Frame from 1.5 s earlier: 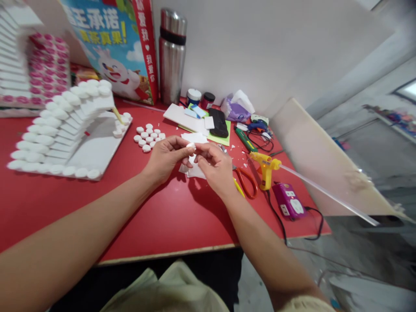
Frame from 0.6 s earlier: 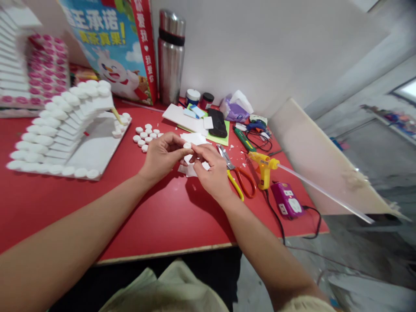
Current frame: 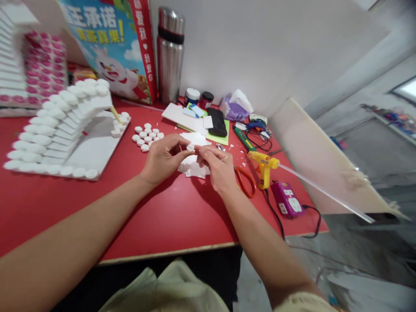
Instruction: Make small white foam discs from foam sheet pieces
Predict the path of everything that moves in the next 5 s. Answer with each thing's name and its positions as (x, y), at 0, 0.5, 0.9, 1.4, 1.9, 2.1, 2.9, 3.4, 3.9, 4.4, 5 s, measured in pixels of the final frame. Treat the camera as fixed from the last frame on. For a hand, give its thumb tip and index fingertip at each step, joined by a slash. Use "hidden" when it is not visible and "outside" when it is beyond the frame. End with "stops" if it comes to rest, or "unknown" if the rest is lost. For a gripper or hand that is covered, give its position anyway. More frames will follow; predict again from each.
small white foam disc: (190, 147) (193, 148) (193, 149) (191, 145) (192, 146) (194, 148) (196, 152) (193, 149) (191, 147) (195, 149) (197, 154)
scissors with yellow and red handles: (237, 172) (237, 172) (237, 172) (237, 172) (237, 172) (237, 172) (237, 172) (237, 172) (231, 171) (233, 174) (222, 181)
right hand: (200, 148)/(193, 150) (199, 150)/(198, 149) (200, 151)/(194, 149) (198, 150)/(194, 145) (199, 150)/(194, 146) (199, 149)/(196, 147) (200, 150)/(199, 153) (214, 144)/(211, 147) (233, 182)/(236, 171) (236, 182)/(236, 168) (211, 188)/(219, 170)

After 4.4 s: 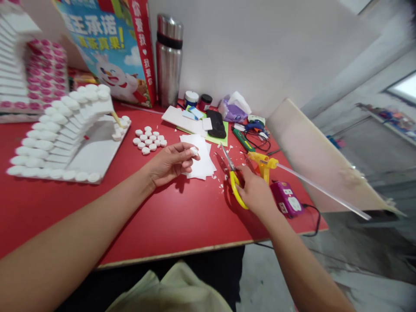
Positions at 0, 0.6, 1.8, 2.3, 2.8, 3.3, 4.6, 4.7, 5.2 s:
small white foam disc: (195, 151) (197, 156) (200, 158) (198, 159) (197, 160) (197, 159) (198, 156) stops
scissors with yellow and red handles: (233, 175) (222, 182) (229, 181) (222, 185) (222, 184) (223, 185) (230, 179) (233, 177) (224, 180)
left hand: (197, 153)/(195, 151) (203, 159)/(196, 156) (204, 163)/(198, 158) (201, 167)/(197, 158) (204, 166)/(198, 160) (204, 164)/(197, 157) (201, 156)/(197, 157) stops
right hand: (236, 182)/(235, 169) (212, 189)/(219, 171) (217, 187)/(225, 174) (212, 191)/(219, 173) (212, 189)/(219, 174) (213, 190)/(219, 174) (218, 184)/(226, 171) (222, 179)/(230, 170) (208, 190)/(220, 170)

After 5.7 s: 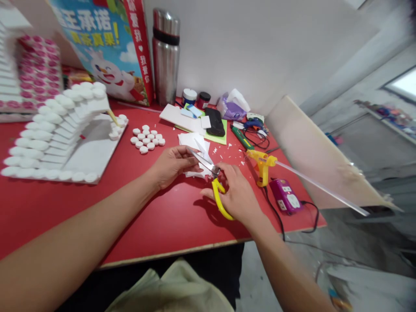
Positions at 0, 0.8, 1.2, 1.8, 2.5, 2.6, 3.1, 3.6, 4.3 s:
scissors with yellow and red handles: (218, 179) (218, 182) (219, 182) (224, 178) (221, 179) (221, 179) (222, 182) (235, 172) (238, 174)
left hand: (203, 160)/(198, 156) (206, 162)/(202, 158) (206, 161)/(200, 157) (202, 155)/(198, 160) (203, 159)/(200, 164) (203, 160)/(200, 163) (204, 159)/(199, 167) (206, 163)/(205, 163) (198, 157)/(193, 154)
right hand: (201, 187)/(214, 169) (205, 187)/(215, 173) (207, 187)/(216, 175) (209, 187)/(221, 167) (207, 187)/(218, 167) (206, 187)/(217, 168) (212, 188)/(218, 172) (230, 175)/(236, 164) (198, 157)/(199, 155)

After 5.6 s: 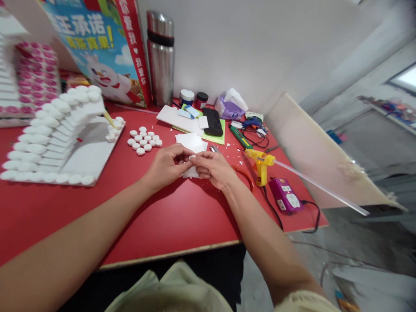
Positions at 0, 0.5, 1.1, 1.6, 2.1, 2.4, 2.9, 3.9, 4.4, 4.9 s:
small white foam disc: (192, 158) (192, 156) (190, 158) (191, 155) (175, 137) (156, 145) hidden hidden hidden hidden
thin white foam sheet: (192, 148) (192, 148) (192, 148) (192, 148) (192, 148) (192, 148) (192, 148) (193, 155) (226, 133) (208, 142)
left hand: (194, 161)/(194, 159) (193, 159)/(192, 157) (197, 162)/(190, 159) (194, 159)/(190, 155) (181, 141)/(173, 136) (160, 146)/(157, 146) unknown
right hand: (188, 157)/(193, 162) (190, 160)/(190, 161) (187, 167)/(191, 164) (189, 164)/(193, 162) (204, 146)/(212, 153) (209, 141)/(215, 152) (206, 143)/(211, 151) (199, 162)/(200, 163) (229, 133)/(234, 144) unknown

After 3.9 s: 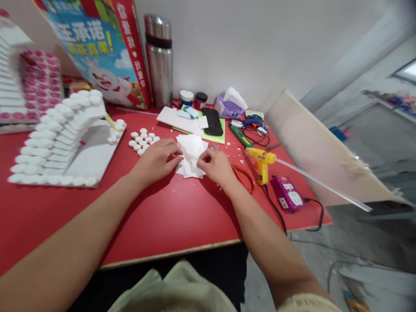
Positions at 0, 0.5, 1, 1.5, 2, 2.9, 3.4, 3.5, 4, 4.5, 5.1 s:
thin white foam sheet: (192, 154) (225, 132) (207, 142) (189, 153) (181, 141) (165, 126) (178, 138) (184, 154) (173, 149) (176, 148) (178, 151)
left hand: (183, 156)/(182, 158) (200, 166)/(206, 163) (186, 140)/(193, 145) (186, 148)/(182, 136) (178, 141)/(168, 140) (156, 131)/(145, 133) (169, 137)/(166, 134) (179, 145)/(182, 142) (171, 144)/(181, 140) (171, 145)/(180, 139) (172, 146)/(181, 142)
right hand: (199, 161)/(201, 163) (228, 132)/(234, 143) unknown

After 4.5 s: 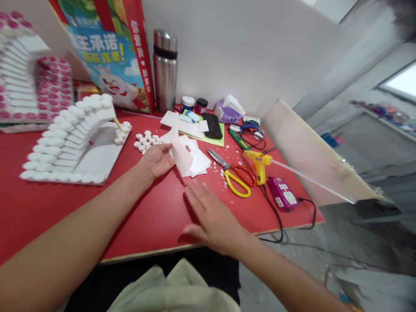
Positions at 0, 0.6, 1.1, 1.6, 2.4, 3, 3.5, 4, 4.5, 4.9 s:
thin white foam sheet: (178, 150) (180, 153) (184, 163) (187, 165) (192, 150) (200, 160) (204, 164) (202, 167) (200, 166) (201, 171)
left hand: (174, 146)/(182, 141) (175, 147)/(183, 144) (184, 152)/(189, 148) (185, 153)/(189, 149) (187, 147)/(189, 136) (188, 146)/(183, 147) (179, 145)/(183, 143) (191, 151)/(186, 143) (192, 153)/(189, 142) (191, 151)/(185, 149)
right hand: (179, 231)/(186, 187) (182, 215)/(185, 181) (200, 167)/(206, 155) (205, 172)/(204, 161) (197, 146)/(200, 143) (199, 152)/(199, 144) (206, 149)/(201, 147) (206, 154)/(198, 154) (198, 150)/(195, 151) (196, 155)/(194, 152)

